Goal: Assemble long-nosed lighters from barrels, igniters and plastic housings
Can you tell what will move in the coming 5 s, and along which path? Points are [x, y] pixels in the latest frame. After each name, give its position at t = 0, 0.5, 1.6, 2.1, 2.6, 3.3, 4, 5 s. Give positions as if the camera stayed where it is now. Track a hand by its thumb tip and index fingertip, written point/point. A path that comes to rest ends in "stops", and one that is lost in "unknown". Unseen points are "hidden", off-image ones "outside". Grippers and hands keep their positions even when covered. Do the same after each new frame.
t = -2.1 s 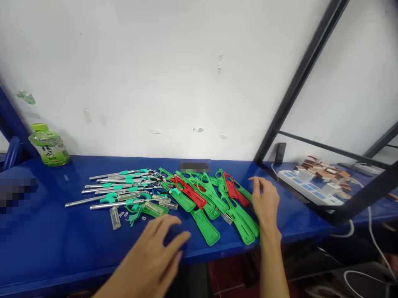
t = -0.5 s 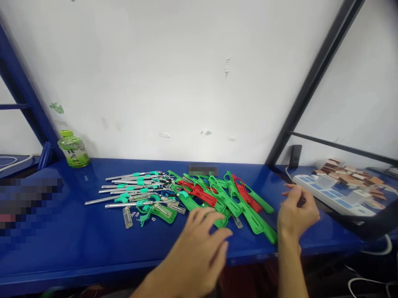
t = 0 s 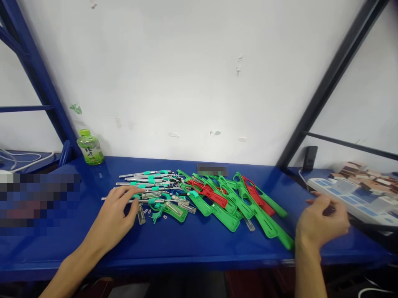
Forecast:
metal barrel with teal collar and igniter: [149, 201] [150, 202] [144, 197] [144, 196] [143, 194] stops
green plastic lighter housing: [199, 202] [199, 202] [199, 202] [199, 202] [199, 202] [198, 197] [203, 192] [192, 195]
left hand: [138, 198]/[143, 192] [149, 203]/[152, 200] [148, 200]/[149, 195] [147, 200]/[148, 193] [145, 198]/[145, 191] stops
right hand: [321, 200]/[311, 192] [321, 200]/[314, 198] [321, 201]/[317, 200] unknown

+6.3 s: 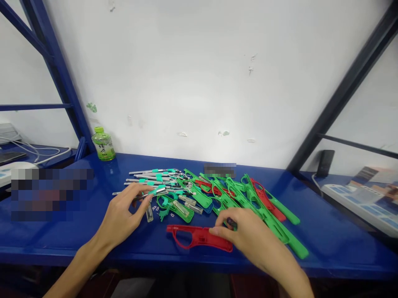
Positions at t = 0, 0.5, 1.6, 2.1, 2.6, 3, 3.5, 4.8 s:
red plastic lighter housing: [200, 237] [191, 238] stops
metal barrel with teal collar and igniter: [151, 192] [151, 196] [154, 219] [152, 224] [149, 225] [147, 222] [147, 226] [152, 228]
left hand: [153, 195]/[153, 192] [156, 198]/[156, 195] [157, 222]/[166, 214] [156, 227]/[164, 226] [156, 223]/[163, 229] [157, 221]/[161, 227] [156, 229]/[163, 229] [155, 229]/[166, 234]
right hand: [215, 225]/[217, 234] [208, 238]/[210, 239] [199, 231]/[195, 227] [198, 224]/[193, 230] [190, 229]/[188, 228] [194, 225]/[188, 225] [191, 236]/[188, 226] [194, 240]/[194, 244]

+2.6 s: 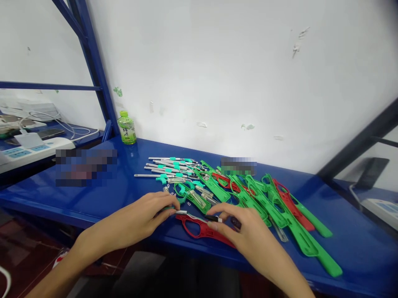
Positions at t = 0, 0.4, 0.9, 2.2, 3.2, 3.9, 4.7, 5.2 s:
left hand: [174, 209]/[180, 215] [176, 207]/[178, 213] [173, 214]/[180, 215] [172, 214]/[182, 220] [176, 213]/[176, 223] [173, 213]/[179, 221] [169, 194]/[170, 195] [184, 202]/[182, 197]
right hand: [208, 220]/[206, 219] [212, 217]/[206, 216] [208, 227]/[205, 217] [210, 231]/[210, 235] stops

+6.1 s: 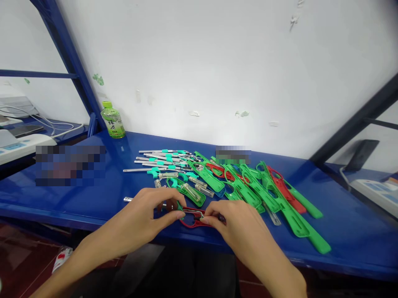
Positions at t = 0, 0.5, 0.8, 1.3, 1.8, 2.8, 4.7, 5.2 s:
small teal plastic trigger: [181, 207] [177, 208] [178, 212] [178, 214] [178, 215] [189, 216] [195, 214] [195, 214]
left hand: [185, 211]/[185, 209] [185, 212]/[181, 214] [183, 216]/[183, 217] [185, 217]/[183, 218] [181, 219]/[181, 218] [185, 208]/[184, 217] [176, 207]/[193, 208] [179, 204]/[195, 208]

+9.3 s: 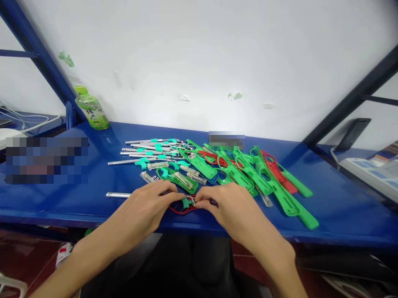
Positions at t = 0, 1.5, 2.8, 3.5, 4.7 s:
red plastic lighter housing: [193, 204] [195, 205] [194, 206] [197, 206] [203, 207]
left hand: [169, 198]/[187, 198] [181, 208]/[188, 198] [165, 198]/[173, 199] [183, 198]/[177, 201] [171, 197]/[186, 196]
right hand: [199, 201]/[197, 207] [201, 207]/[199, 206] [200, 209]/[194, 200] [197, 210]/[193, 201] [230, 174]/[228, 175]

